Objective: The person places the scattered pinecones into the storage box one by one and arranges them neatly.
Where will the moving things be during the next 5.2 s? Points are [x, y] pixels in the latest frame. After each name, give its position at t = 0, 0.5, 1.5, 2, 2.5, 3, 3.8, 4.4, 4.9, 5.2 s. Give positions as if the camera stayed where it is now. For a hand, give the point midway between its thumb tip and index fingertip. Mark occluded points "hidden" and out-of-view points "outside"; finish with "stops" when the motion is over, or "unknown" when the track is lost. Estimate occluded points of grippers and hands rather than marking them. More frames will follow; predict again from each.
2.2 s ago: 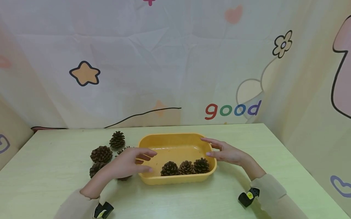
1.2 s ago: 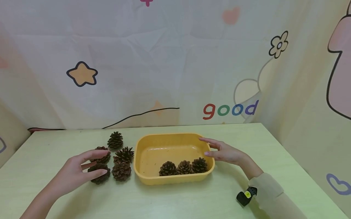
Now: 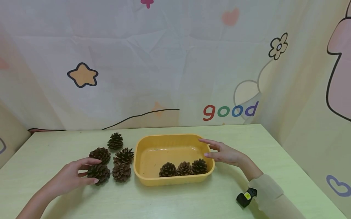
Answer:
dark brown pinecone: [99, 174] [99, 174] [102, 170] [112, 164] [127, 160] [138, 158] [147, 163] [149, 168] [150, 170] [151, 171]
left hand: [108, 166] [108, 167] [111, 163] [120, 157] [135, 153] [147, 153] [154, 157] [157, 162] [158, 165] [158, 165]

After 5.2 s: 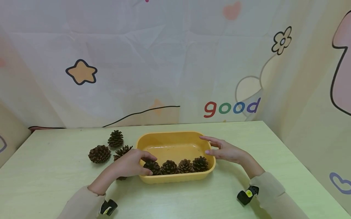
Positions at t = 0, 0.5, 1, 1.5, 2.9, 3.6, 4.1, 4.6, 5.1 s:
left hand: [159, 163] [158, 162] [152, 158] [135, 156] [130, 162] [130, 164] [129, 162] [127, 163] [129, 158]

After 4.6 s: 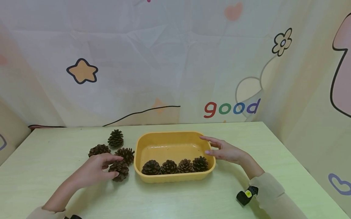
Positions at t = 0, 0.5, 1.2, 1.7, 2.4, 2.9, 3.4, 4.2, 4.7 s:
round brown pinecone: [118, 170] [121, 166] [142, 151] [167, 147] [189, 143] [195, 144] [197, 150] [199, 152] [197, 153]
left hand: [127, 162] [129, 158] [148, 146] [172, 141] [194, 138] [199, 140] [199, 146] [199, 145] [193, 142]

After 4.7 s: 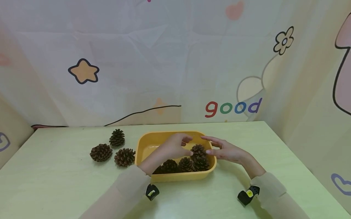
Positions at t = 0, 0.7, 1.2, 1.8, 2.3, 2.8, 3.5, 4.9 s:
spiky brown pinecone: [125, 158] [125, 158] [125, 158] [125, 158] [128, 156] [126, 155] [116, 150] [154, 143]
left hand: [194, 142] [161, 135] [140, 141] [137, 149] [137, 152] [135, 152] [126, 144] [160, 138]

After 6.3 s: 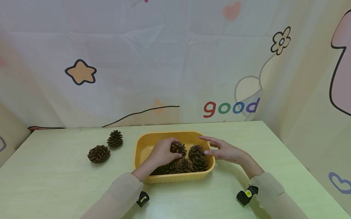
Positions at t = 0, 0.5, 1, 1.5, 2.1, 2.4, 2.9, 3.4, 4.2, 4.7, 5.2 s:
left hand: [183, 145] [184, 146] [186, 146] [183, 146] [177, 144] [168, 141] [153, 140] [136, 140] [113, 139] [107, 143] [107, 147]

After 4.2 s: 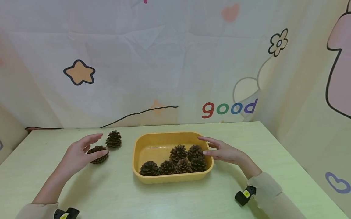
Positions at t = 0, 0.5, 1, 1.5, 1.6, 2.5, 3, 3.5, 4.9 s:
large brown pinecone: [98, 155] [98, 155] [98, 155] [98, 155] [98, 155] [103, 152] [113, 148] [125, 146] [158, 150]
left hand: [112, 140] [106, 143] [105, 148] [107, 149] [107, 149] [112, 146] [120, 143] [133, 141] [163, 145]

